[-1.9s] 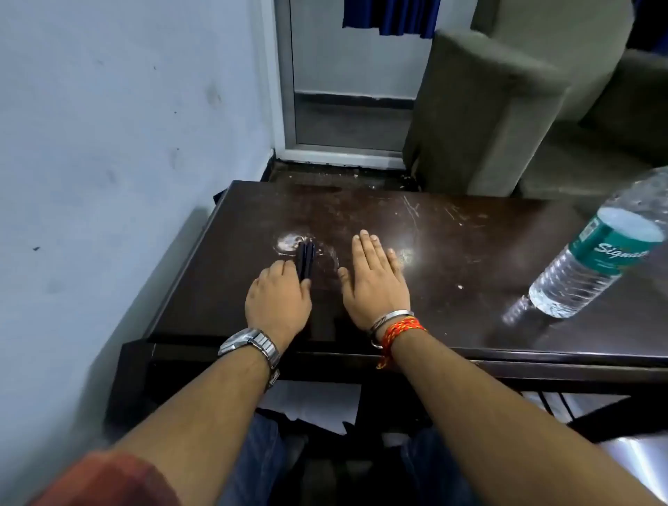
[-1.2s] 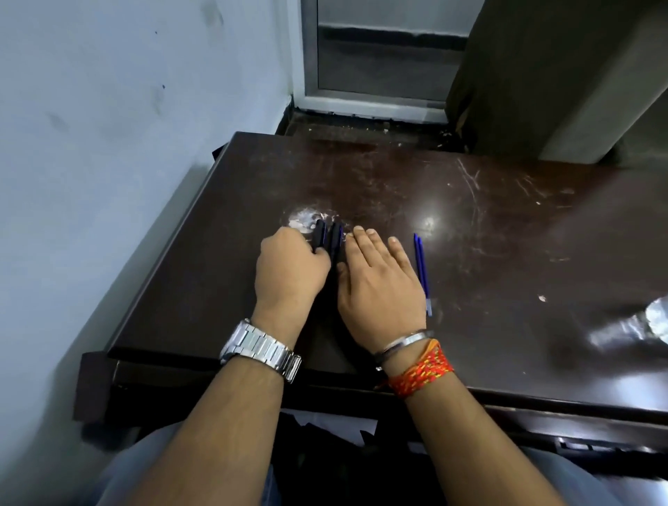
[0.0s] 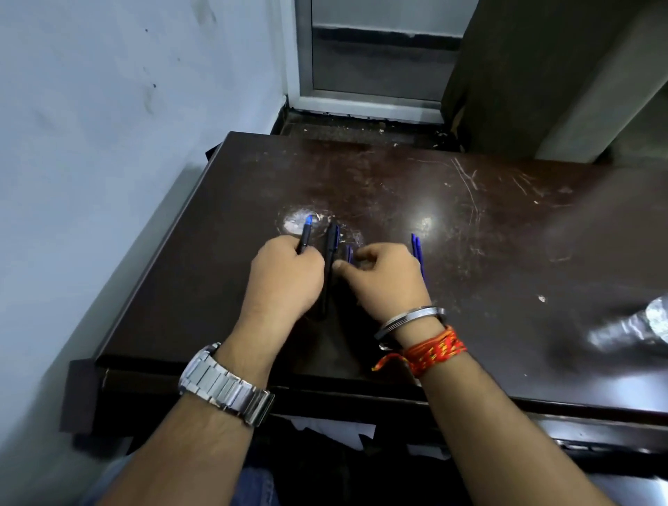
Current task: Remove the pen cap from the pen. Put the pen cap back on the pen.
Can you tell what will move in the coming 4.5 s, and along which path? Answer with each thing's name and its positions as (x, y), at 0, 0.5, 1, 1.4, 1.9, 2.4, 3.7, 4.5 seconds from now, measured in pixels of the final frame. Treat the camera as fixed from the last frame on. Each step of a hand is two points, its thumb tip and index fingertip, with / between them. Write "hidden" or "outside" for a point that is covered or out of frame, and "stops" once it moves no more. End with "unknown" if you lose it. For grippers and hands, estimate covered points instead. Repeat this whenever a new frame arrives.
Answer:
black pen barrel: (303, 243) (337, 249) (354, 261) (351, 257) (353, 248) (350, 253) (314, 266) (329, 272)
black pen cap with blue clip: (350, 254) hidden hidden hidden hidden hidden (347, 272) (347, 272)
pen grip section with blue tip: (307, 226) (341, 222) (364, 217) (355, 214) (356, 217) (356, 214) (359, 252) hidden
blue ink refill: hidden hidden hidden hidden hidden hidden (315, 227) (335, 232)
left hand: (308, 248)/(312, 266) (344, 253)/(339, 247) (355, 256)/(339, 235) (350, 251)/(329, 232) (353, 251)/(330, 235) (351, 252)/(328, 236) (321, 251)/(319, 241) (335, 257)/(336, 243)
right hand: (334, 258)/(348, 272) (350, 209)/(351, 248) (353, 216)/(337, 226) (349, 220)/(361, 213) (360, 213)/(367, 213) (354, 215)/(364, 211) (354, 257)/(355, 259) (339, 233)/(336, 250)

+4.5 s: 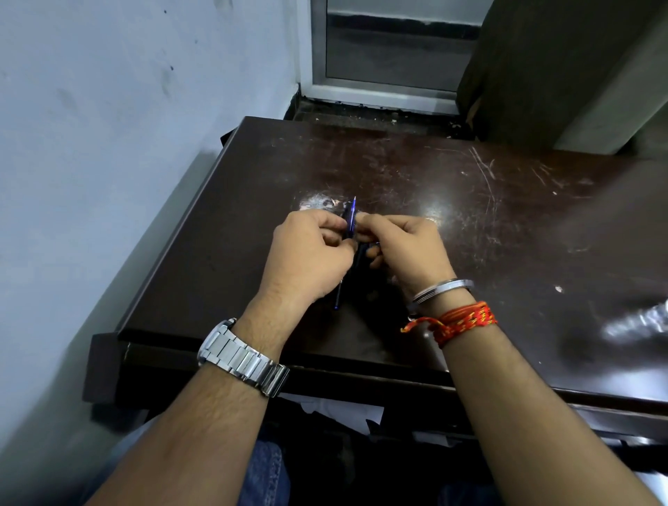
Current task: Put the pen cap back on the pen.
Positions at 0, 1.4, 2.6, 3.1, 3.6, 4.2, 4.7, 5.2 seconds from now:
black pen barrel: (345, 256) hidden (340, 255) (338, 260) (326, 220) (350, 251) (359, 266) (376, 282)
pen grip section with blue tip: hidden (406, 260) (376, 237) (355, 248) (353, 256) hidden hidden hidden
blue ink refill: (353, 216) (340, 237) hidden hidden hidden hidden hidden hidden
blue ink refill: hidden (436, 239) (436, 239) (436, 239) (436, 239) (442, 256) (439, 264) (443, 208)
left hand: (352, 241)/(353, 227) (327, 236)/(329, 249) (333, 223)/(339, 225) (332, 225)/(337, 231) (331, 226)/(348, 198) (362, 234)/(347, 203) (374, 248)/(362, 222) (395, 266)/(385, 238)
right hand: (357, 217)/(354, 234) (437, 240)/(429, 245) (372, 239)/(379, 255) (344, 248)/(358, 258) (424, 246)/(429, 253) (440, 246)/(444, 256) (441, 243)/(448, 252) (434, 203)/(430, 214)

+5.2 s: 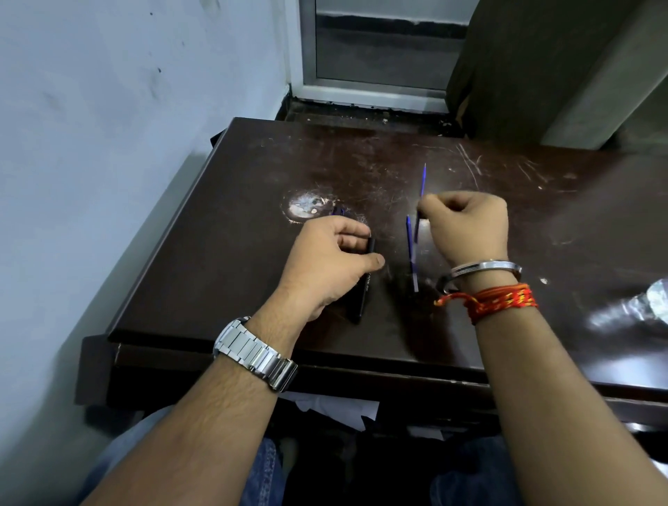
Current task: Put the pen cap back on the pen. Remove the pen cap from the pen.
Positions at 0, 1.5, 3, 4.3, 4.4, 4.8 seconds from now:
black pen barrel: (365, 278) (320, 240) (363, 283) (353, 258) stops
pen grip section with blue tip: hidden hidden (403, 187) (367, 204) stops
blue ink refill: (421, 201) (308, 182) (381, 231) hidden hidden hidden
left hand: (383, 261)/(372, 234) (325, 216)/(310, 190) (375, 272)/(378, 221) (363, 248)/(356, 204) stops
right hand: (420, 199)/(416, 210) (332, 261)/(338, 222) (392, 207)/(407, 176) (371, 199)/(368, 188) (368, 199)/(366, 189) (360, 205)/(369, 201)

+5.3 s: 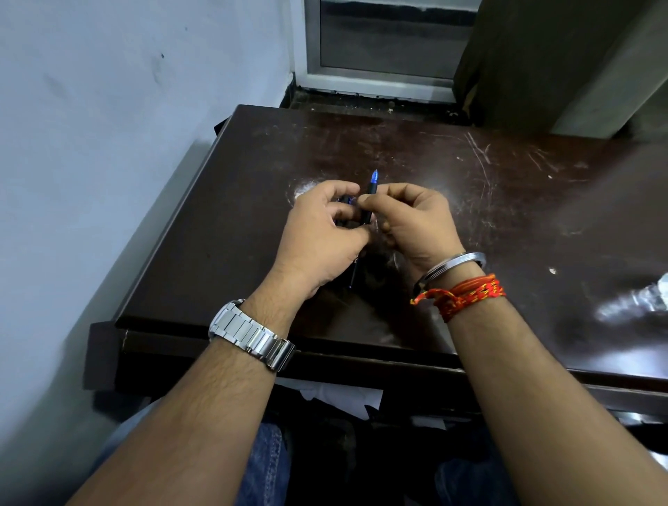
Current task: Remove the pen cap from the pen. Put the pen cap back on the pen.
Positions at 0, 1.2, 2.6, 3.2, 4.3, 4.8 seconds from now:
black pen barrel: (361, 242) (363, 240) (336, 225) (360, 252) (361, 251) (361, 243)
black pen cap with blue clip: hidden hidden (361, 243) (392, 195) (372, 197) (368, 198)
pen grip section with blue tip: (372, 188) (373, 186) (334, 179) (368, 205) hidden hidden
left hand: (372, 234)/(360, 192) (375, 230)/(359, 191) (347, 222)/(331, 194) (371, 251)/(365, 220) (367, 248)/(352, 203) (357, 242)/(340, 200)
right hand: (359, 197)/(370, 195) (361, 196)/(374, 197) (362, 197)/(369, 217) (391, 174)/(394, 182) (355, 208)/(366, 183) (351, 210)/(366, 177)

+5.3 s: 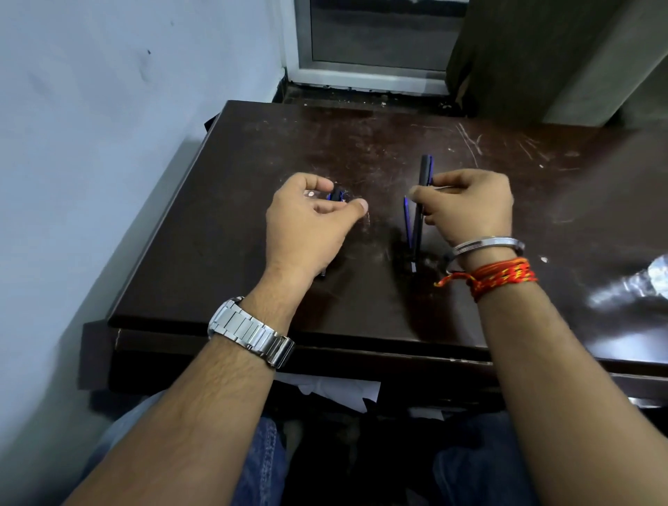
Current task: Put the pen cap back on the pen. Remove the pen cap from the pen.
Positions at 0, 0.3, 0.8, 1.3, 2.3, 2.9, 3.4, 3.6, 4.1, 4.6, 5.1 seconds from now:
black pen barrel: (421, 212) (425, 231) (417, 237) hidden hidden hidden hidden hidden hidden hidden hidden
black pen barrel: (334, 200) (334, 200) (330, 230) (330, 231) (335, 226) (364, 222) (364, 212) (371, 214) (340, 221) (348, 245) (351, 241)
black pen cap with blue clip: (426, 172) (424, 198) (415, 206) hidden hidden hidden hidden hidden hidden hidden hidden
black pen cap with blue clip: (337, 195) (337, 195) (336, 201) (336, 204) (339, 203) (373, 178) (376, 177) (399, 165) (367, 213) hidden hidden
left hand: (367, 200)/(335, 189) (355, 204)/(332, 193) (344, 214)/(330, 205) (337, 226)/(327, 240) (341, 233)/(326, 233) (371, 224)/(357, 232) (363, 194)/(377, 202) (384, 201)/(375, 246) (356, 223)/(350, 238) (352, 232)/(341, 242) (364, 217)/(350, 230)
right hand: (411, 188)/(422, 187) (418, 211)/(422, 213) (410, 213)/(420, 218) (403, 192)/(402, 201) (373, 198)/(376, 211) (366, 182)/(365, 205) (358, 183)/(354, 199) (379, 166)/(372, 185) (356, 220)/(378, 228) (331, 192)/(349, 209) (349, 184)/(349, 208)

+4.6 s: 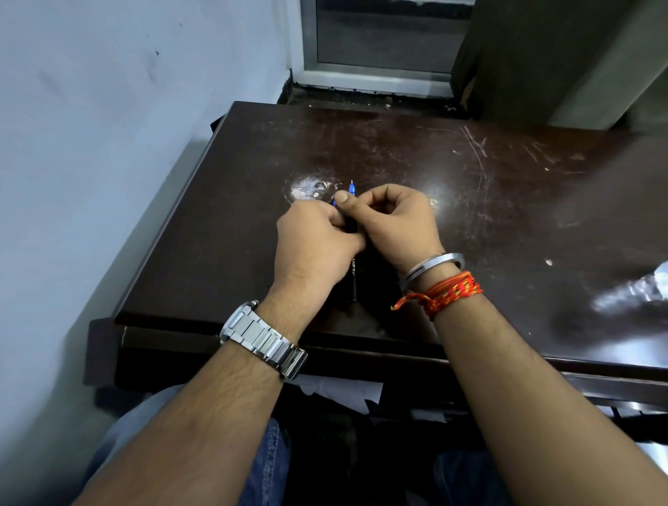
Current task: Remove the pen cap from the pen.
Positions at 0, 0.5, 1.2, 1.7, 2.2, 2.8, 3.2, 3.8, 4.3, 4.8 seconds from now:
black pen barrel: (353, 245) (356, 241) (355, 236) (355, 239) (354, 239) (354, 241) (355, 242) (355, 243) (345, 254) (331, 248)
pen grip section with blue tip: (352, 196) (353, 192) (359, 186) (365, 187) (362, 183) (362, 188) (363, 190) (365, 191) (424, 163) (380, 209)
blue ink refill: hidden hidden hidden hidden hidden hidden hidden hidden (357, 201) (334, 195)
left hand: (357, 233)/(346, 242) (369, 218)/(355, 231) (371, 214)/(360, 226) (365, 219)/(360, 233) (365, 215)/(358, 222) (370, 215)/(361, 223) (368, 217)/(361, 226) (369, 221)/(366, 225) (357, 226)/(345, 236) (346, 214)/(336, 221)
right hand: (337, 193)/(354, 210) (354, 185)/(354, 209) (364, 184)/(358, 198) (352, 183)/(356, 202) (348, 182)/(366, 177) (366, 187)/(369, 171) (362, 183)/(368, 177) (374, 198)/(375, 173) (422, 161)/(439, 161) (377, 211)/(375, 209)

